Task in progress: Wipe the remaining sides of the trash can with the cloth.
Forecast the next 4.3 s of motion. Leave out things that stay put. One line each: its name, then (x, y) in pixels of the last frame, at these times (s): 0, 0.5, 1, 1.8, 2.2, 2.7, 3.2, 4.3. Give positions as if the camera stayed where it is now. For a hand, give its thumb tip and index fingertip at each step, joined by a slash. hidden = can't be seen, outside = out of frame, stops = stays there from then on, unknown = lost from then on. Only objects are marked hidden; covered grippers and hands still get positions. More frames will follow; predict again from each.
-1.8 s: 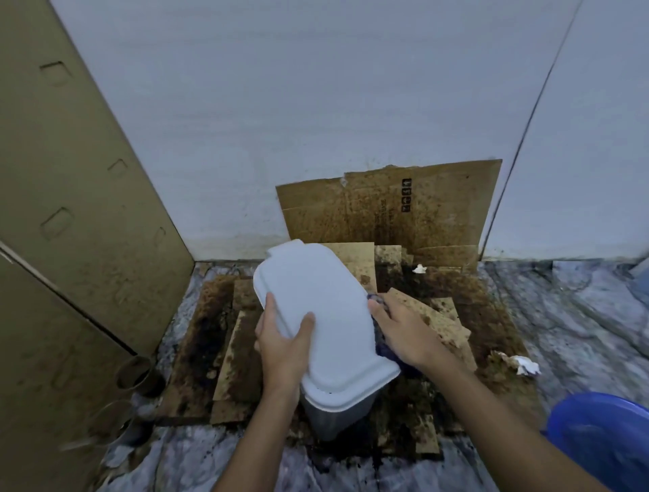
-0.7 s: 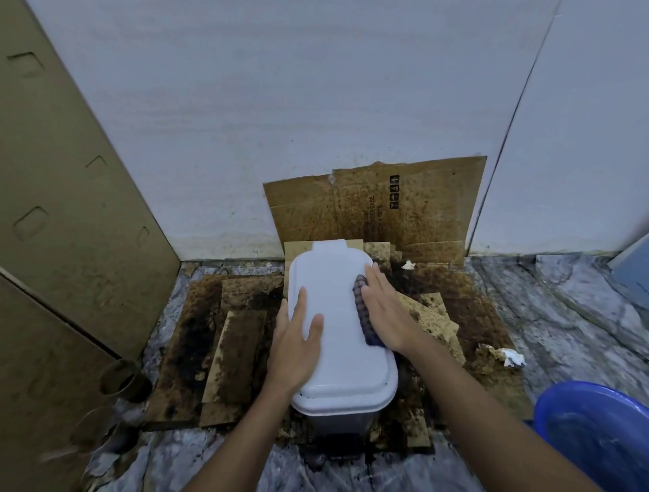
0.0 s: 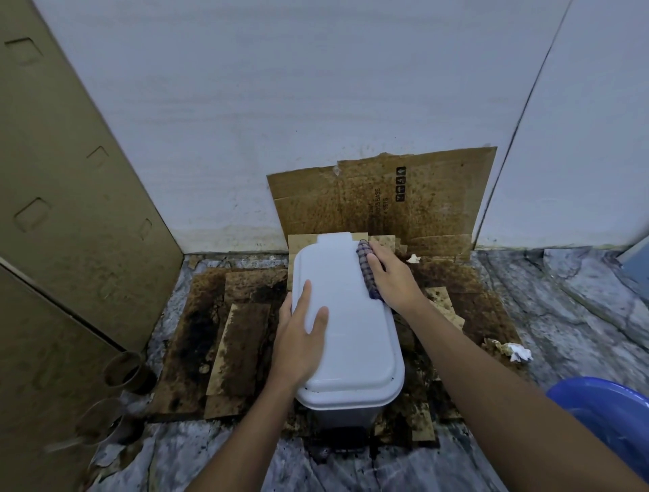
checkered cloth: (368, 270) (382, 305) (393, 368) (380, 277) (383, 280) (362, 268) (372, 332) (349, 329)
left hand: (326, 304)/(308, 277) (324, 306)/(306, 280) (323, 310)/(304, 282) (328, 308)/(309, 279) (326, 306)/(310, 279) (324, 305)/(309, 278) (323, 308)/(308, 280) (343, 304)/(339, 281)
right hand: (371, 254)/(370, 240) (379, 289)/(381, 271) (396, 357)/(393, 328) (377, 261)/(374, 249) (385, 266)/(379, 247) (363, 254)/(363, 240) (371, 317)/(372, 290) (359, 297)/(364, 267)

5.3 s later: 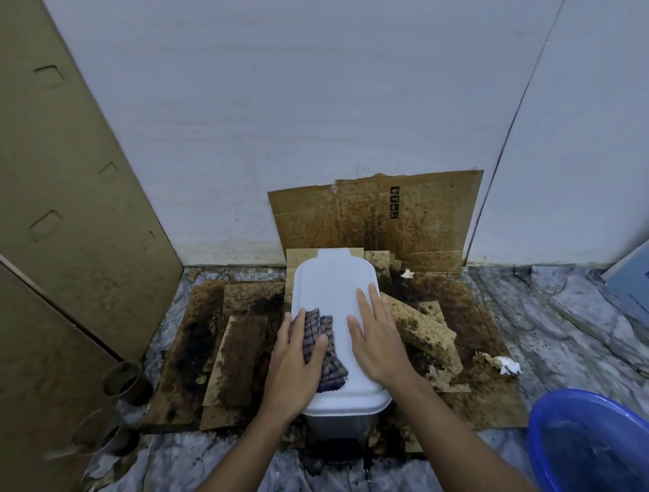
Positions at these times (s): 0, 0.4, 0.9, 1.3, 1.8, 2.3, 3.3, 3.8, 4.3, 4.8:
checkered cloth: (321, 351) (322, 286) (320, 302) (318, 359) (339, 381) (332, 373) (332, 398) (345, 409) (332, 405) (327, 388)
gray trash can with white lid: (340, 346) (338, 342) (341, 345) (342, 349) (363, 345) (366, 348) (357, 359) (358, 359) (351, 361) (364, 364)
left hand: (325, 333)/(304, 304) (323, 272)/(310, 258) (323, 289)/(312, 271) (320, 343)/(309, 313) (329, 361)/(323, 334) (325, 349)/(322, 327) (312, 384)/(301, 354) (334, 409)/(311, 377) (318, 406)/(303, 374) (316, 373)/(313, 342)
right hand: (350, 315)/(360, 287) (350, 317)/(360, 288) (351, 318)/(361, 289) (352, 319)/(363, 290) (382, 320)/(393, 289) (382, 322)/(394, 292) (373, 323)/(387, 293) (370, 322)/(384, 292) (365, 322)/(380, 293) (377, 323)/(391, 292)

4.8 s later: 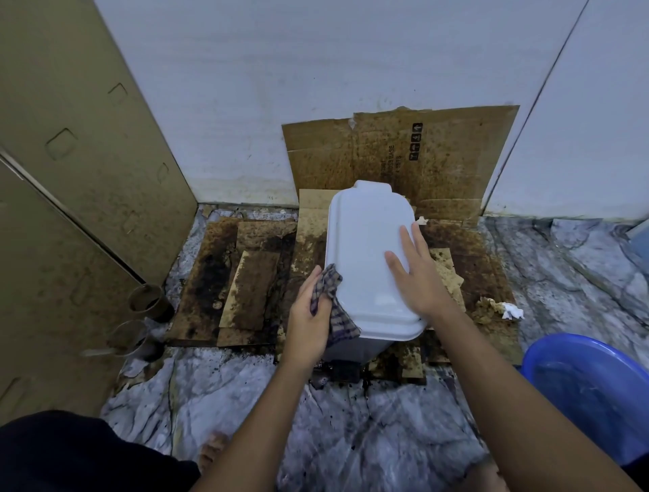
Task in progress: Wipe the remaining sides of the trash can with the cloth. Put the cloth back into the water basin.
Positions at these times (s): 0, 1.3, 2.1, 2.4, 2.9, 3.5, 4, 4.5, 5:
checkered cloth: (334, 307) (317, 247) (319, 281) (340, 247) (394, 167) outside outside outside outside
gray trash can with white lid: (371, 273) (358, 273) (352, 255) stops
left hand: (324, 293)/(322, 266) (316, 239)/(324, 225) (317, 274)/(314, 247) (348, 250)/(340, 211) (390, 164)/(369, 122) outside outside outside (642, 371)/outside
right hand: (386, 251)/(404, 225) (372, 251)/(388, 224) (364, 247)/(375, 221) (372, 204)/(354, 200) (412, 138)/(398, 125) outside outside outside outside

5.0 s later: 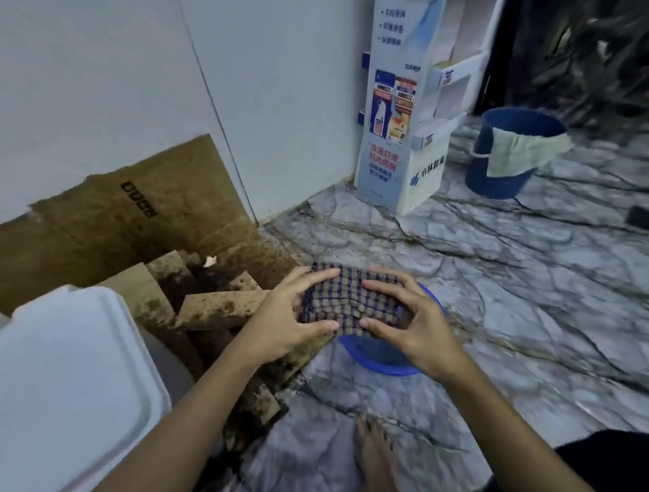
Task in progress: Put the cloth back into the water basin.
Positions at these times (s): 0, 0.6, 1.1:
checkered cloth: (350, 300) (379, 360) (377, 367)
left hand: (342, 320)/(343, 267) (366, 374)/(374, 342) (359, 373)/(367, 353)
right hand: (363, 321)/(363, 284) (385, 381)/(390, 353) (383, 384)/(386, 361)

